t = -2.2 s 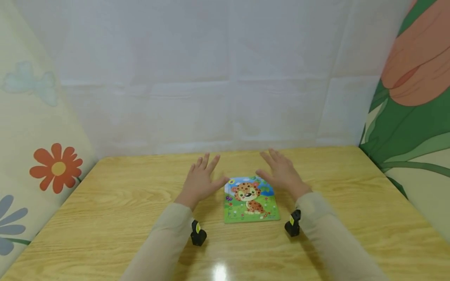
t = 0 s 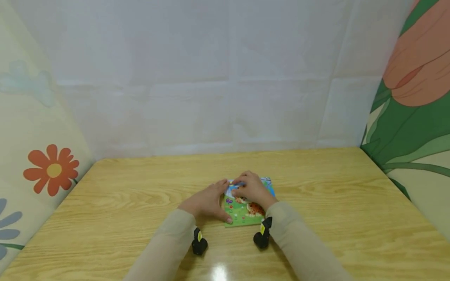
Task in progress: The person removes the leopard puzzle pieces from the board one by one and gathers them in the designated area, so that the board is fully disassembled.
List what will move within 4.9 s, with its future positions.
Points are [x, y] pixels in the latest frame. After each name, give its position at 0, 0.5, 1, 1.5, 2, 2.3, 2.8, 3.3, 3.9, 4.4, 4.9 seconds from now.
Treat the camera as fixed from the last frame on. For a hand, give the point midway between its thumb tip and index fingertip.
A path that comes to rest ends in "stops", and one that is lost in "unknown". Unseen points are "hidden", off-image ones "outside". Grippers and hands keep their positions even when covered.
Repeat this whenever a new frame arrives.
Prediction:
puzzle piece with sky, yellow butterfly and leopard ear: [233, 187] [233, 187] [234, 186] [235, 186] [237, 184] [238, 181] [253, 176] [268, 176] [278, 177] stops
right hand: [217, 187] [218, 186] [218, 186] [217, 184] [221, 177] [223, 173] [236, 167] [252, 168] [262, 170] stops

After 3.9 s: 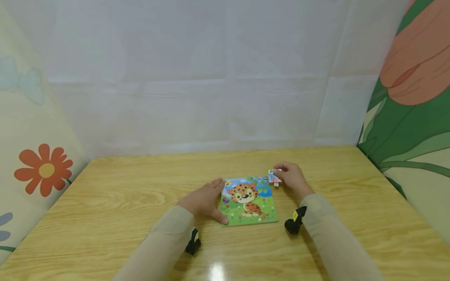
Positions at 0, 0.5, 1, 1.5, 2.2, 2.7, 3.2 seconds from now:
right hand: [259, 169] [259, 171] [259, 172] [261, 168] [252, 166] [239, 170] [229, 177]

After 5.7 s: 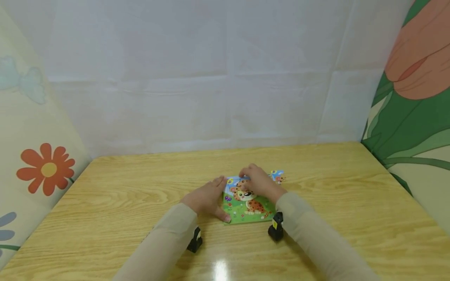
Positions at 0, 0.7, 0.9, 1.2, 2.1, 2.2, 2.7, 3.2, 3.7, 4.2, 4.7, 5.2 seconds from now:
puzzle piece with spotted leopard forehead: [244, 183] [248, 181] [254, 179] [259, 177] [276, 174] [279, 174] [287, 175] [291, 175] stops
right hand: [225, 181] [232, 172] [237, 170] [243, 168] [260, 164] [264, 163] [272, 163] [276, 165] [276, 167] [276, 167] [280, 162] [270, 160]

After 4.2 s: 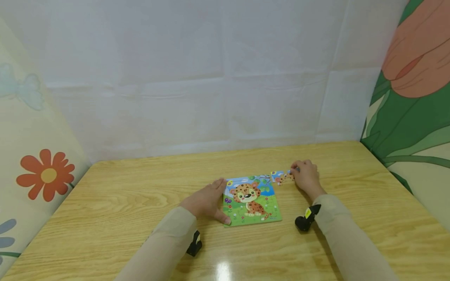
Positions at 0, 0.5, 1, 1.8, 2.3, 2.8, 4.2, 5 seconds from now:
right hand: [276, 168] [280, 163] [270, 161] [246, 175] [240, 183] stops

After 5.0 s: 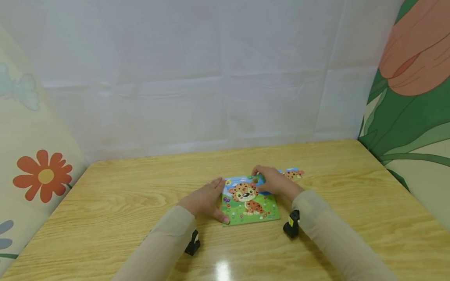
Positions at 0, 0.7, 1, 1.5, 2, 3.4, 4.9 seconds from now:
puzzle piece with blue sky and green leaves: [259, 180] [262, 177] [266, 175] [278, 171] [290, 168] [311, 169] [308, 170]
right hand: [239, 182] [242, 174] [246, 170] [260, 165] [272, 161] [296, 160] [299, 161]

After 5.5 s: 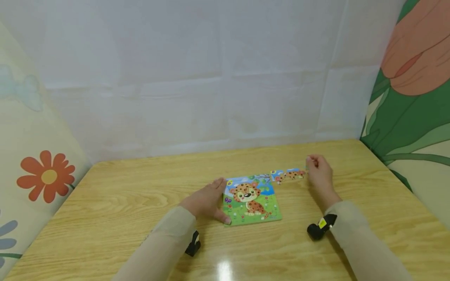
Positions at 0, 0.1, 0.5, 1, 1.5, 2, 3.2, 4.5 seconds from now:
puzzle piece with purple flower and leopard cheek: [233, 200] [233, 200] [233, 200] [233, 200] [233, 200] [233, 200] [231, 198] [238, 186]
right hand: [292, 157] [289, 158] [270, 163] [241, 174] [223, 191] [221, 196] [221, 195] [228, 177]

